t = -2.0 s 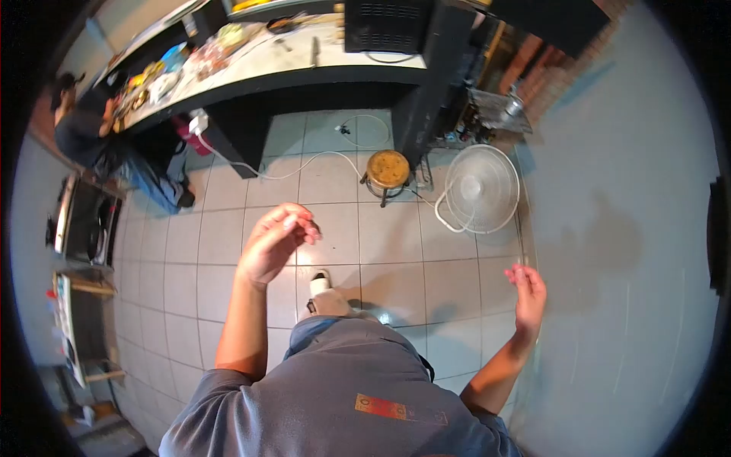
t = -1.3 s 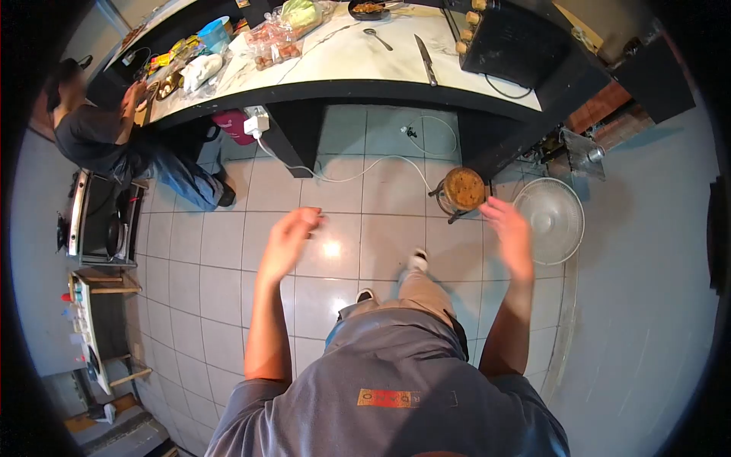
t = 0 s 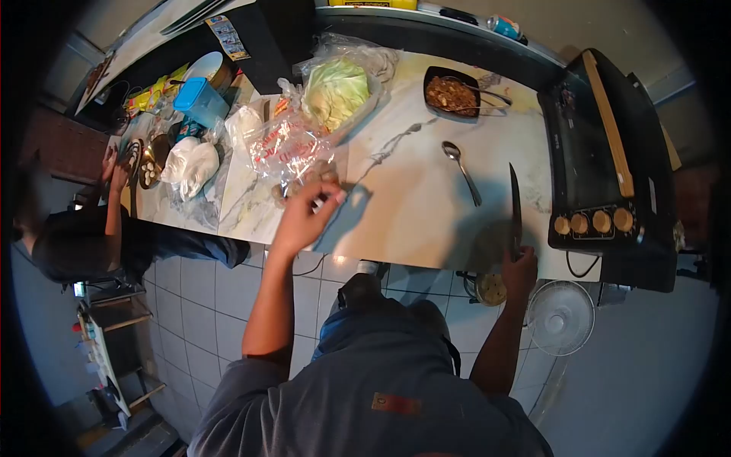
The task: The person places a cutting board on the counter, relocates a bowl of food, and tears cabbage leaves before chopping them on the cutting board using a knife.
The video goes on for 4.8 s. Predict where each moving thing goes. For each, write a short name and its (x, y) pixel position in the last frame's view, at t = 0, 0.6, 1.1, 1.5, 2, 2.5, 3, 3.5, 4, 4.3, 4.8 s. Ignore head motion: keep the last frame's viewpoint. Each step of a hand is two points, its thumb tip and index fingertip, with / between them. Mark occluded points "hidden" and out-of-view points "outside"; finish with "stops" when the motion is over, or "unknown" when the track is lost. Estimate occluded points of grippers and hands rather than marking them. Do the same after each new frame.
long kitchen knife: (516, 215) (518, 209) (514, 187) (504, 175) (493, 193) (500, 195) (497, 173) (490, 164) stops
left hand: (340, 197)/(337, 193) (318, 79)/(307, 75) (310, 64)/(303, 64) (313, 75)/(305, 73) (327, 91)/(331, 82) (329, 95)/(331, 93) (335, 105)/(335, 104) (336, 105)/(335, 103) (345, 103)/(343, 101) (334, 96)/(330, 94) (333, 100)/(333, 98)
right hand: (505, 248)/(522, 248) (515, 240)/(522, 241) (517, 226)/(518, 229) (509, 216)/(511, 218) (498, 236)/(499, 238) (502, 233)/(503, 236) (501, 214)/(502, 217) (498, 206)/(499, 207) stops

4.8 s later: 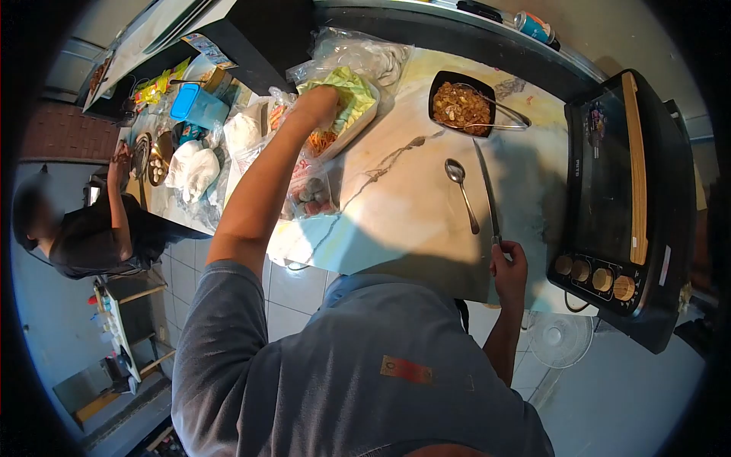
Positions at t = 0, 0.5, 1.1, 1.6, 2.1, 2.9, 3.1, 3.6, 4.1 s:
long kitchen knife: (491, 200) (488, 201) (492, 207) (492, 208) (492, 213) (448, 229) (474, 257) (420, 441) hidden
left hand: (330, 107)/(332, 104) (321, 129)/(314, 127) (334, 110)/(331, 105) (327, 130)/(323, 126) (343, 138)/(344, 135) (401, 200)/(405, 179) (418, 227)/(422, 222) (417, 449)/(420, 446) outside
right hand: (495, 244)/(497, 244) (493, 243)/(496, 243) (496, 246)/(498, 244) (496, 245)/(498, 245) (493, 243)/(481, 250) (451, 258)/(462, 254) (452, 268)/(468, 264) outside outside

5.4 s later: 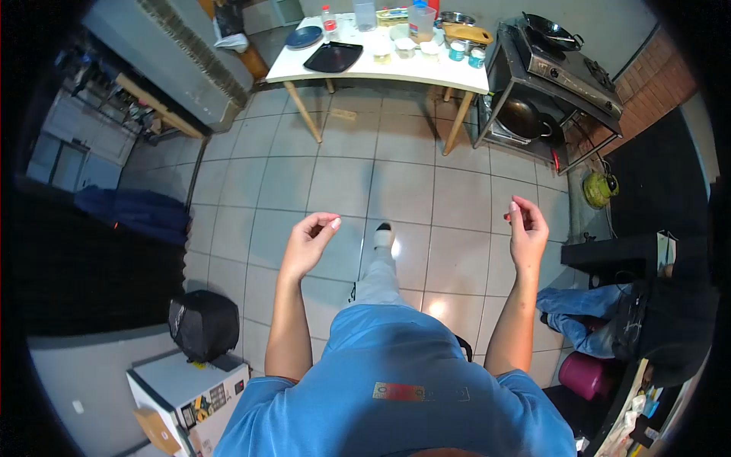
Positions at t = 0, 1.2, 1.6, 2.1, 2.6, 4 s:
wooden cutting board: (466, 33) (472, 20) (470, 10) (372, 48) (307, 343) outside
left hand: (336, 219)/(338, 217) (446, 37)/(438, 41) (453, 34)/(449, 37) (346, 99)/(347, 105) (355, 426)/(329, 406) outside
right hand: (513, 203)/(512, 197) (485, 42)/(488, 47) (496, 32)/(495, 34) (395, 39)/(385, 41) (261, 293)/(252, 297) outside

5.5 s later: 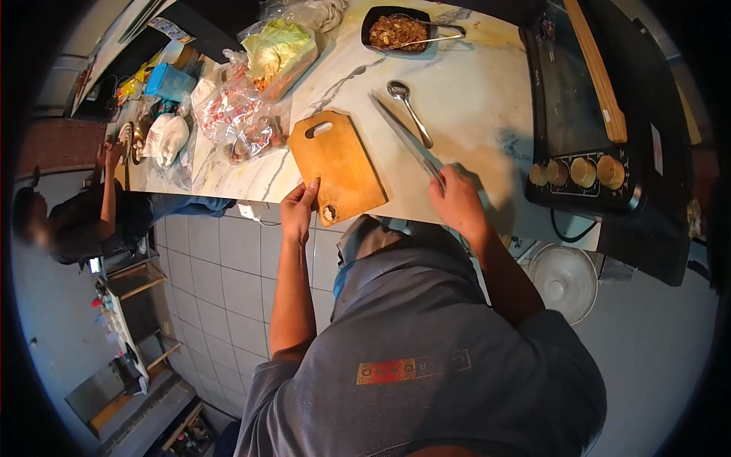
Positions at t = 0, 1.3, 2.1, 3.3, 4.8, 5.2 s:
long kitchen knife: (413, 143) (515, 168) (512, 164) (424, 116) (421, 125) (421, 125)
wooden cutting board: (337, 167) (389, 148) (389, 147) (390, 129) stops
metal spoon: (410, 111) (418, 89) (477, 107) stops
black bowl of food with tongs: (396, 31) (396, 31) (396, 31) (396, 31) outside (642, 74)
left hand: (314, 177)/(322, 182) (428, 100)/(415, 103) (354, 101)/(358, 85) (345, 53)/(341, 64) outside unknown
right hand: (432, 176)/(440, 175) (509, 221)/(504, 223) (508, 214)/(502, 213) (451, 156)/(457, 146) outside/(477, 10) (688, 122)/(653, 117)

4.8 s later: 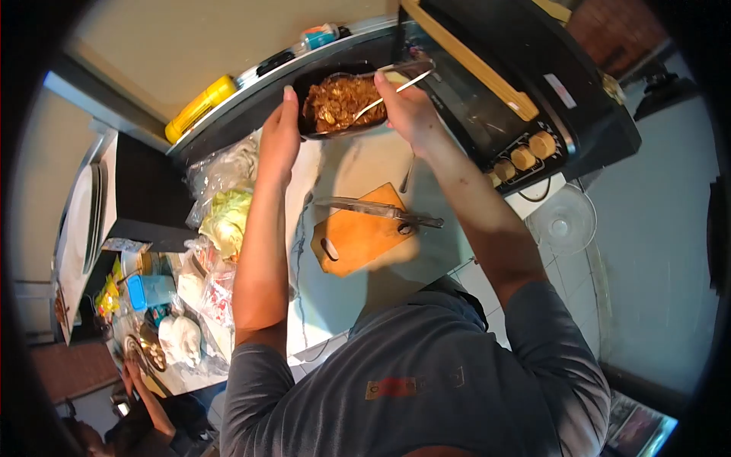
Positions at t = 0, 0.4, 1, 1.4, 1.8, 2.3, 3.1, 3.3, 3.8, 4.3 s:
black bowl of food with tongs: (342, 102) (532, 85) (631, 405) outside outside outside outside stops
left hand: (289, 84)/(309, 105) (491, 22)/(484, 43) (649, 388)/(641, 380) outside outside outside outside stops
right hand: (379, 74)/(372, 97) (581, 87)/(552, 99) (633, 417)/(626, 409) outside outside outside outside stops

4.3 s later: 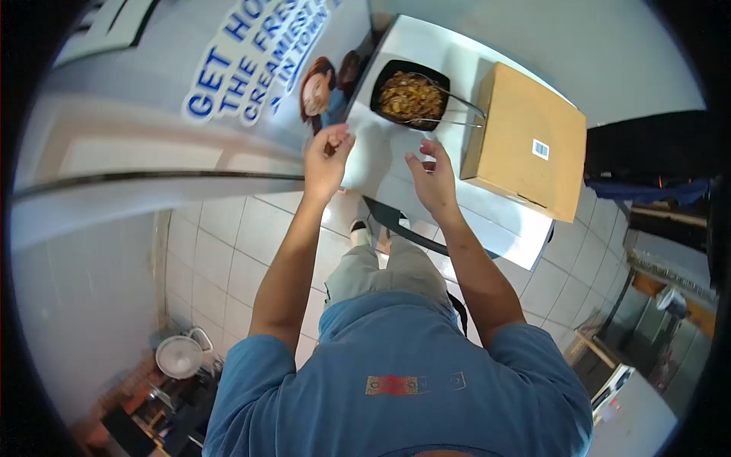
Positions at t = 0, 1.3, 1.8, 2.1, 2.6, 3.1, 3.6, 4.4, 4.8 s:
left hand: (351, 136)/(347, 124) outside outside outside outside outside outside outside outside
right hand: (406, 154)/(422, 144) (228, 436)/(227, 432) outside outside outside outside outside outside outside

